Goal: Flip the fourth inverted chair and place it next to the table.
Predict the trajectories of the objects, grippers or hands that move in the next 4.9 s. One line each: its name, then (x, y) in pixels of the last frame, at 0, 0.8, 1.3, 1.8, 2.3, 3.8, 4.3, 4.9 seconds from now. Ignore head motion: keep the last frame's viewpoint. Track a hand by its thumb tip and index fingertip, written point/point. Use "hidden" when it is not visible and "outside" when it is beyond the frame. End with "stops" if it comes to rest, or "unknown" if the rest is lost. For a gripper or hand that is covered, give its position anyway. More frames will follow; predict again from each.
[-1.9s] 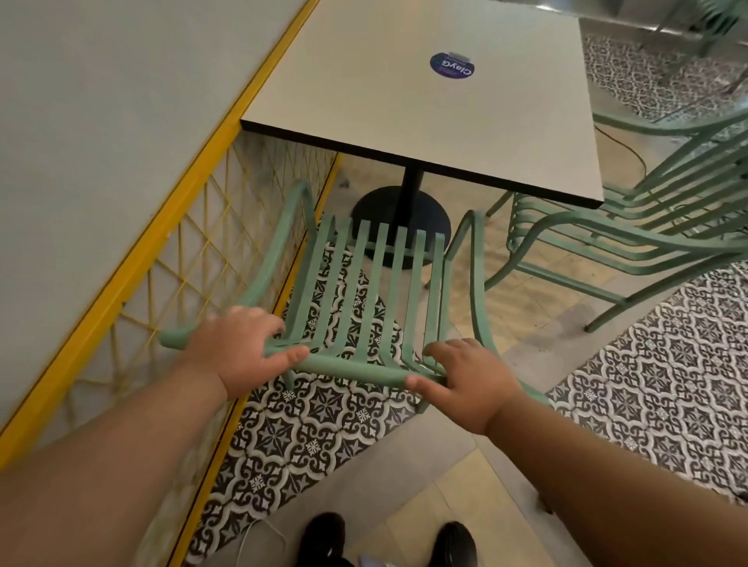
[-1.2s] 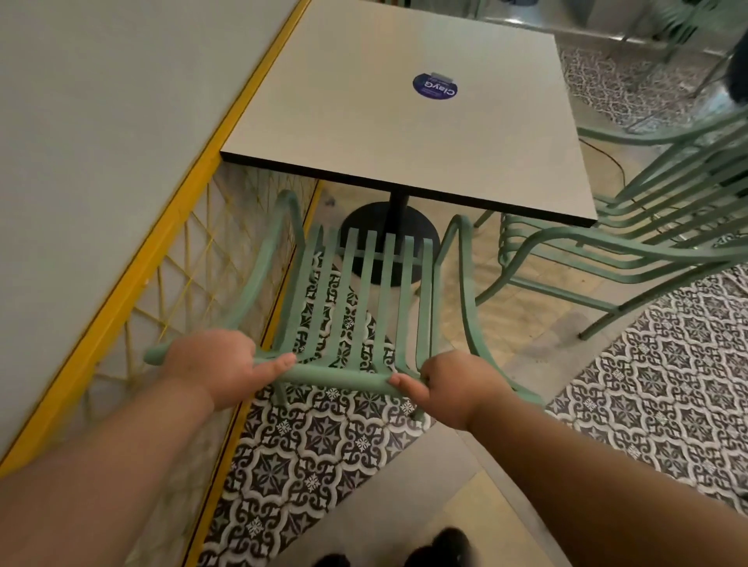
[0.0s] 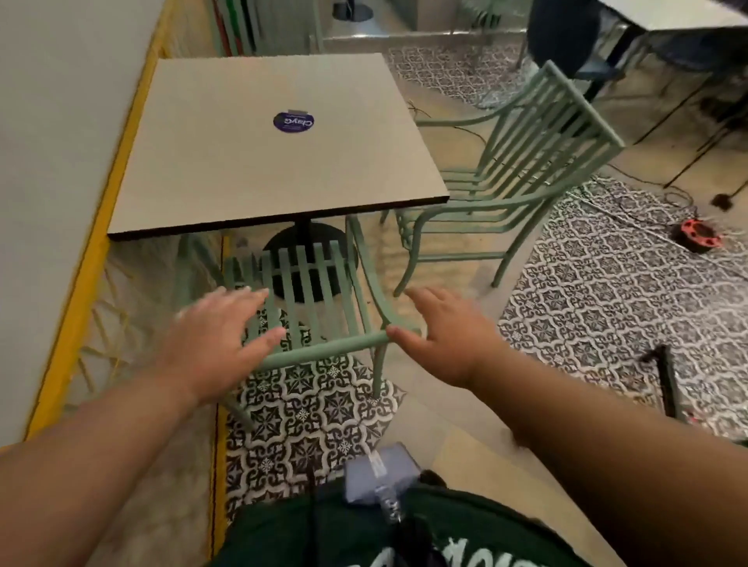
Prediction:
green slatted armchair: (491, 187) (491, 187) (491, 187) (491, 187) (491, 187) (491, 187) (492, 178) (481, 170)
left hand: (286, 324)/(270, 283) (597, 276)/(561, 242) (589, 164)/(575, 142) (617, 123)/(598, 106) (621, 95)/(587, 89) (597, 84)/(568, 107) (578, 108)/(595, 126) (558, 108)/(573, 129)
right hand: (385, 322)/(402, 283) (660, 324)/(666, 302) (655, 196)/(664, 183) (672, 139)/(668, 132) (659, 98)/(644, 90) (577, 58)/(548, 74) (570, 82)/(559, 84) (550, 83)/(541, 85)

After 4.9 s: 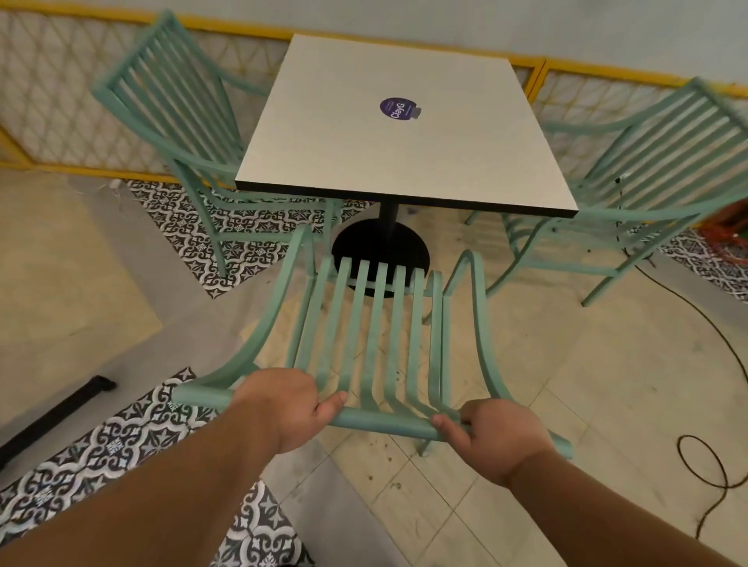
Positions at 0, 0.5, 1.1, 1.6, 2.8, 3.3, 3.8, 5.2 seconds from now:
green slatted armchair: (372, 357) (377, 322) (377, 312) (380, 301) (381, 285) (381, 286) (376, 279) (376, 279)
left hand: (346, 395)/(291, 420) (360, 338)/(313, 362) (369, 326)/(329, 350) (371, 312)/(314, 329) (373, 264)/(324, 280) (378, 262)/(325, 283) (372, 185)/(342, 156) outside
right hand: (432, 415)/(471, 437) (439, 356)/(476, 379) (443, 336)/(476, 364) (433, 310)/(466, 338) (432, 269)/(463, 296) (432, 263)/(465, 293) (474, 206)/(489, 203) outside

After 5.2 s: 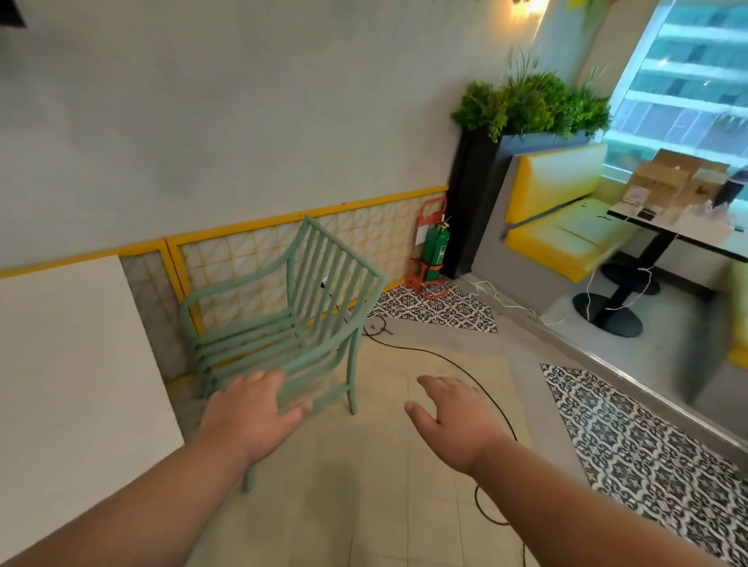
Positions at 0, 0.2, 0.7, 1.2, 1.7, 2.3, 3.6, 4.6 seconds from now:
green slatted armchair: (290, 333) (290, 333) (290, 333) (290, 333) (290, 333) (290, 333) (283, 325) (248, 338)
left hand: (313, 396)/(286, 366) (343, 339)/(317, 318) (376, 270)/(347, 263) (344, 236)/(316, 233) (353, 222)/(326, 227) (347, 228)/(323, 239) (340, 245)/(351, 268) (309, 251)/(320, 278)
right hand: (408, 400)/(419, 378) (423, 339)/(431, 325) (430, 258)/(427, 254) (392, 220)/(388, 217) (376, 204)/(366, 202) (345, 214)/(332, 215) (313, 245)/(314, 242) (278, 252)/(282, 251)

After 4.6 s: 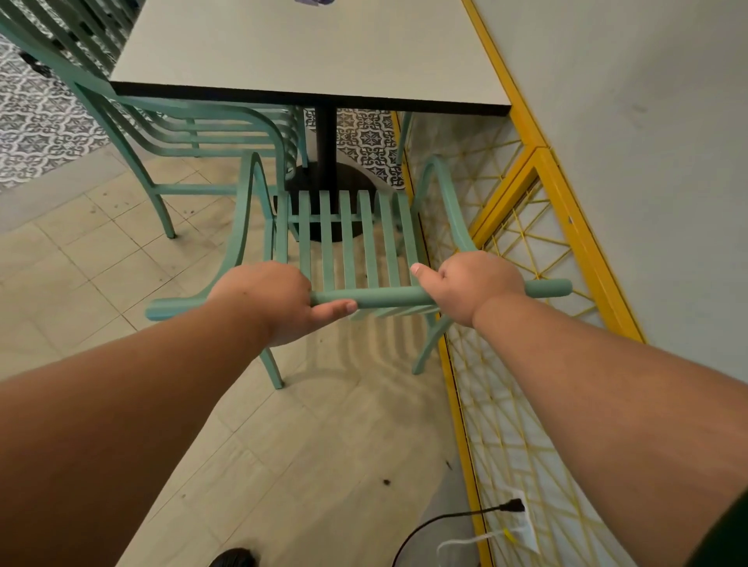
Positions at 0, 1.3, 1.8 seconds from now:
green slatted armchair: (348, 263) (350, 231) (350, 228)
left hand: (361, 311)/(291, 328) (358, 259)/(301, 271) (352, 237)/(305, 271)
right hand: (415, 264)/(452, 300) (413, 214)/(443, 249) (416, 205)/(436, 222)

